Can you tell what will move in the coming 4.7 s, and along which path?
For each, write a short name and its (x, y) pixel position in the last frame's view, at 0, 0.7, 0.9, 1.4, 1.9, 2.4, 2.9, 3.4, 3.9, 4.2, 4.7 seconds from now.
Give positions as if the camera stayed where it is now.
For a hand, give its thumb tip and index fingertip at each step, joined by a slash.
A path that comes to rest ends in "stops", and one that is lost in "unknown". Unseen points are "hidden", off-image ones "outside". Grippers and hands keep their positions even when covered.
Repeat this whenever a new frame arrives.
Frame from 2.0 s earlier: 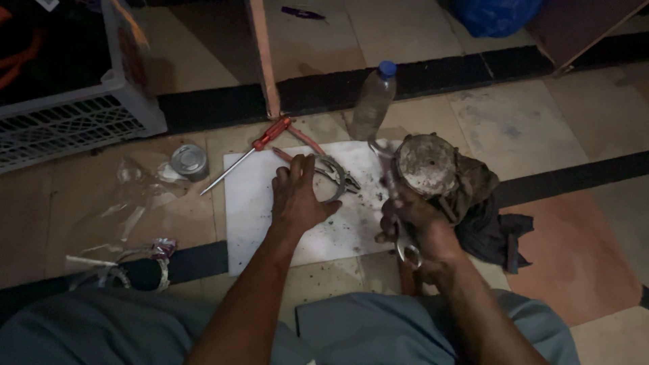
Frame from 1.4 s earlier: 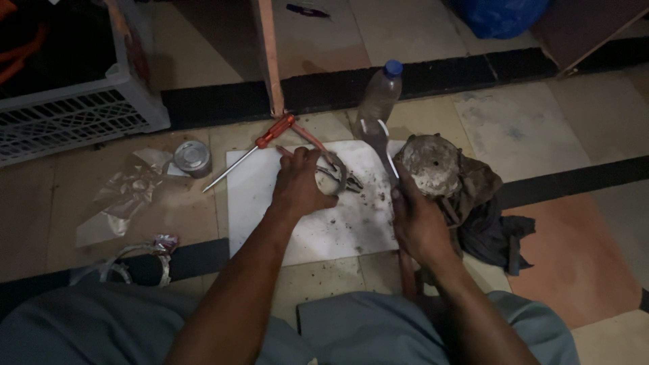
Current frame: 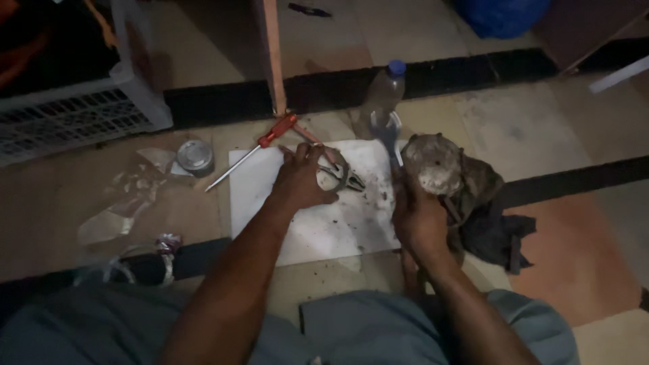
silver open-ended wrench: (399, 172) (408, 174) (376, 193) (398, 181) (389, 188) (386, 191) (399, 179) (381, 196) (399, 181) stops
right hand: (395, 195)/(398, 174) (399, 198)/(403, 171) (391, 207)/(389, 187) (394, 191)/(395, 173) (399, 204)/(394, 173) (392, 211)/(390, 196) (398, 198)/(399, 165) (398, 213)/(389, 189) (401, 196)/(400, 177) (396, 203)/(394, 176) (397, 200)/(397, 175)

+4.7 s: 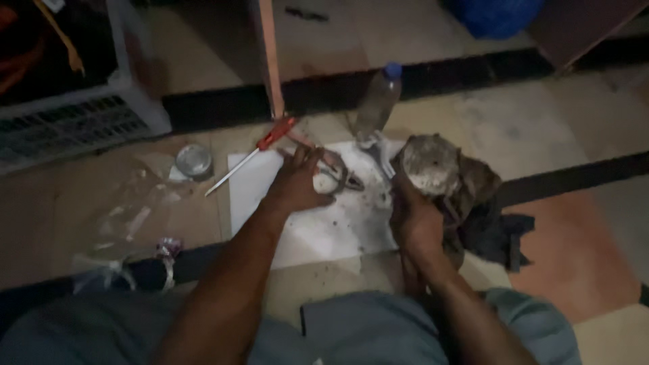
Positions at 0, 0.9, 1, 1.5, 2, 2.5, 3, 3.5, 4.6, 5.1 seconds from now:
silver open-ended wrench: (392, 180) (389, 184) (385, 191) (378, 198) (374, 196) (395, 177) (373, 200) (393, 177) (383, 183) (391, 170)
left hand: (327, 205)/(320, 148) (331, 202)/(322, 147) (327, 205)/(318, 150) (341, 203)/(312, 154) stops
right hand: (394, 199)/(393, 173) (393, 199)/(391, 178) (390, 208)/(388, 189) (378, 214)/(378, 188) (377, 209)/(378, 178) (395, 202)/(401, 174) (383, 205)/(380, 176) (389, 194)/(394, 159) (387, 201)/(386, 168) (390, 191)/(392, 160)

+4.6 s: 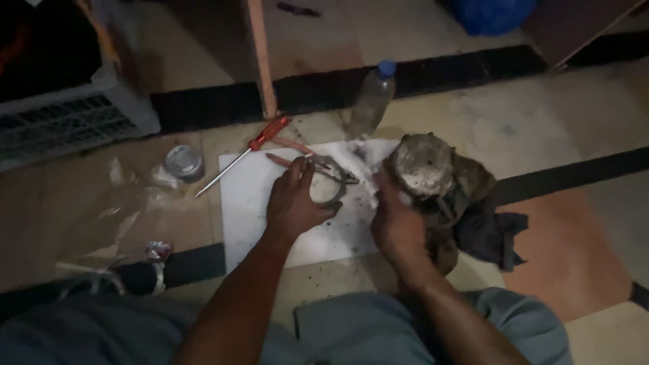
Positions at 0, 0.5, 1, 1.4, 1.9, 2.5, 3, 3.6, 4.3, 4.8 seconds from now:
silver open-ended wrench: (379, 187) (387, 173) (372, 193) (378, 191) (365, 212) (387, 196) (382, 204) (382, 199) (384, 174) (378, 189)
left hand: (337, 212)/(309, 161) (336, 208)/(311, 157) (337, 208)/(312, 159) (335, 211)/(314, 159) (337, 212)/(316, 160) (314, 226)/(320, 161) (332, 203)/(315, 139) (325, 203)/(313, 145) stops
right hand: (383, 204)/(381, 171) (386, 194)/(388, 163) (385, 221)/(377, 186) (380, 201)/(376, 174) (375, 221)/(367, 198) (384, 199)/(386, 199) (378, 207)/(381, 203) (382, 209)/(380, 193) (384, 198)/(393, 167) (377, 209)/(375, 171)

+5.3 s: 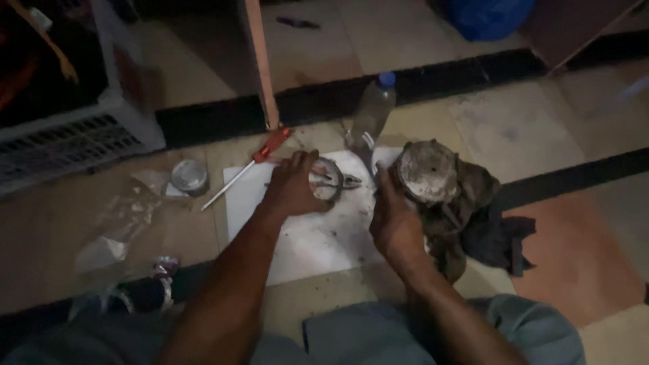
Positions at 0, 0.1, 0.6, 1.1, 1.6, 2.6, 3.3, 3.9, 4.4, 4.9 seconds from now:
silver open-ended wrench: (378, 185) (383, 180) (372, 188) (368, 202) (391, 183) (368, 200) (384, 181) (369, 199) (398, 185) (386, 223)
right hand: (377, 205)/(379, 173) (380, 204)/(384, 174) (379, 207)/(375, 179) (379, 217)/(374, 188) (385, 199)/(391, 169) (371, 208)/(363, 176) (377, 198)/(387, 171) (375, 214)/(368, 187) (394, 195)/(402, 162) (386, 232)/(383, 214)

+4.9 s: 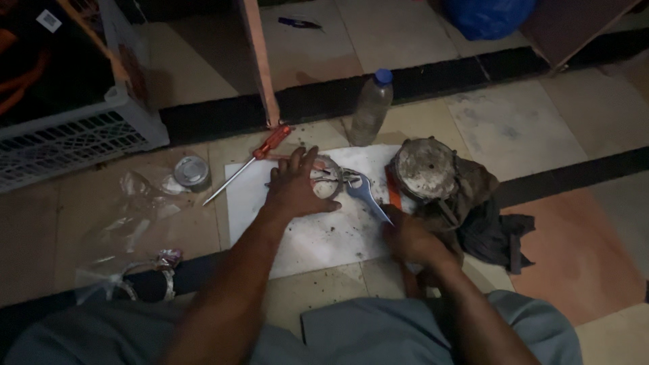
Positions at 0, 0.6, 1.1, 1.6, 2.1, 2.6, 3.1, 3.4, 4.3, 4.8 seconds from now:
silver open-ended wrench: (386, 220) (389, 178) (377, 194) (390, 182) (378, 196) (386, 206) (389, 205) (386, 208) (387, 179) (374, 198)
grey metal ring: (320, 178) (322, 179) (321, 180) (321, 180) (320, 179) (317, 194) (322, 188) (323, 183) stops
left hand: (335, 211)/(312, 148) (332, 210)/(313, 152) (330, 209)/(313, 151) (330, 210)/(314, 151) (330, 208)/(313, 151) (317, 227)/(320, 168) (326, 220)/(319, 160) (335, 215)/(314, 155) stops
right hand: (387, 229)/(384, 211) (387, 189)/(390, 160) (382, 206)/(374, 176) (392, 196)/(390, 168) (378, 207)/(376, 184) (380, 205)/(392, 175) (380, 201)/(388, 184) (385, 215)/(385, 193) (390, 195)/(390, 169) (378, 207)/(372, 191)

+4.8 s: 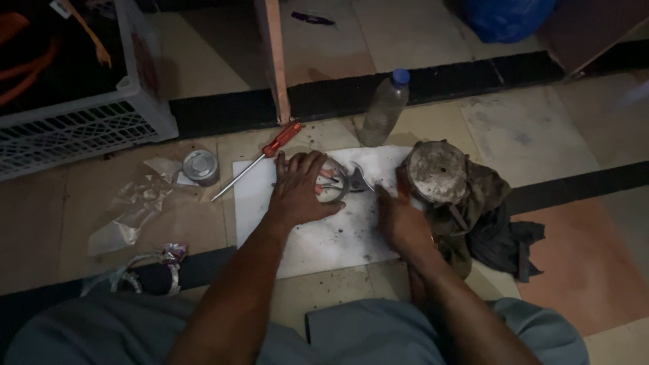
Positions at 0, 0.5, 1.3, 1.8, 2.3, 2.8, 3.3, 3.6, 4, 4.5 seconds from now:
silver open-ended wrench: (382, 199) (395, 178) (380, 199) (397, 177) (380, 194) (390, 187) (401, 178) (398, 174) (409, 179) (388, 187)
right hand: (385, 208)/(380, 191) (394, 194)/(393, 176) (389, 213)/(378, 190) (394, 190)/(397, 169) (393, 214)/(379, 178) (391, 205)/(386, 176) (401, 188)/(401, 167) (394, 191)/(392, 171) (405, 187)/(406, 167) (387, 193)/(386, 179)

